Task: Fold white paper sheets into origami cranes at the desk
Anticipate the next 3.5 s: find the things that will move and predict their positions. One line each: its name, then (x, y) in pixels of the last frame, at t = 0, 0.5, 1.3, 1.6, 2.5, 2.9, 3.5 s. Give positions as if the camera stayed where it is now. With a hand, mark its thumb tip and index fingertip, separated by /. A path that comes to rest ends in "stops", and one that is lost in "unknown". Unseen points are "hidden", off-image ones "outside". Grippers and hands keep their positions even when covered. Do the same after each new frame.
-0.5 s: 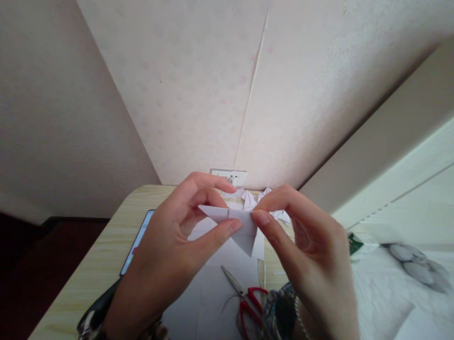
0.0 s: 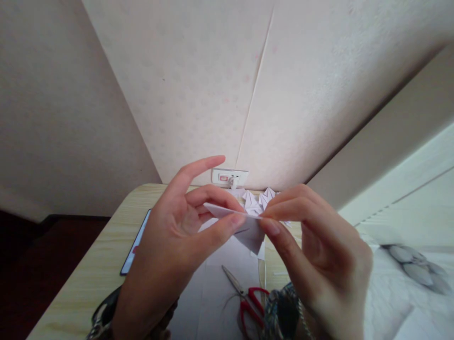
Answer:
folded white paper triangle: (244, 226) (253, 221) (238, 212) (234, 216) (234, 212) (238, 199) (240, 205)
left hand: (246, 209)/(226, 162) (242, 208)/(234, 168) (238, 206)/(241, 201) (236, 206)/(234, 206) (237, 202)/(241, 197) (242, 201)/(243, 188) (247, 199)/(247, 186)
right hand: (258, 224)/(260, 238) (269, 212)/(276, 240) (261, 206)/(260, 209) (258, 214)/(255, 226) (258, 228)/(252, 224) (264, 213)/(257, 218) (258, 215)/(259, 220)

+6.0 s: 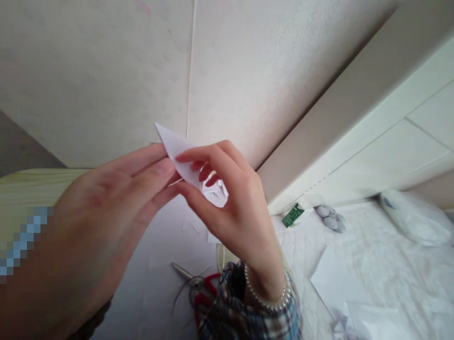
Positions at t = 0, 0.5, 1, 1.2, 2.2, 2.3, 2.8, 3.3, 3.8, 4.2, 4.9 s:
folded white paper triangle: (182, 157) (172, 176) (175, 182) (179, 184) (162, 191) (163, 191) (161, 196) (166, 197) (168, 196) (166, 199) (161, 204)
right hand: (184, 181)/(174, 166) (184, 208)/(158, 185) (192, 211)/(164, 198) (197, 208)/(172, 198) (170, 189)/(171, 196) (169, 190)/(173, 194) (172, 191)/(181, 193) (173, 187)/(185, 191) (174, 189)/(187, 193) (171, 189)/(191, 181) (171, 188)/(177, 192)

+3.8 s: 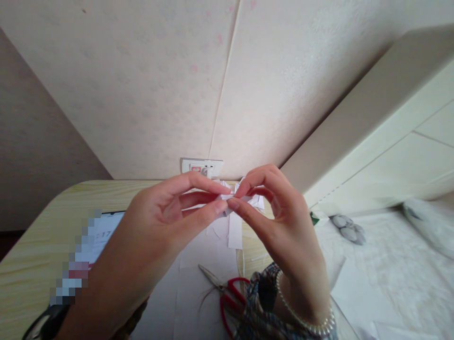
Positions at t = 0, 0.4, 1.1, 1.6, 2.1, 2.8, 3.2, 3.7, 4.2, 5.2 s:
left hand: (233, 197)/(235, 194) (223, 192)/(229, 190) (220, 191)/(227, 189) (219, 201)/(226, 202) (222, 201)/(226, 201) (227, 201)/(230, 203) (226, 198)/(228, 198) (225, 198)/(224, 204) (228, 202)/(226, 200) (224, 193)/(211, 183)
right hand: (227, 197)/(238, 200) (228, 197)/(240, 192) (229, 197)/(234, 200) (228, 195)/(232, 202) (229, 200)/(235, 210) (228, 194)/(238, 207) (230, 197)/(237, 206) (225, 203)/(236, 215) (236, 198)/(242, 212) (253, 214)/(247, 208)

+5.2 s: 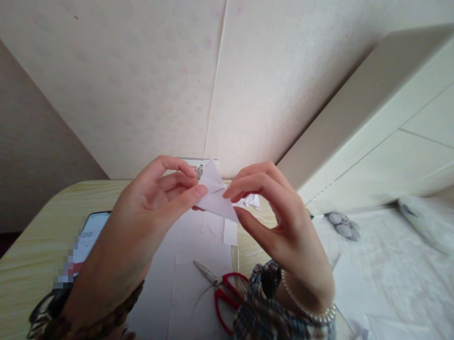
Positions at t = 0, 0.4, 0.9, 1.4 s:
left hand: (208, 188)/(196, 179) (208, 186)/(206, 181) (218, 197)/(206, 166) (221, 199)/(214, 185)
right hand: (236, 207)/(227, 201) (234, 204)/(228, 203) (233, 197)/(243, 190) (236, 192)/(231, 192)

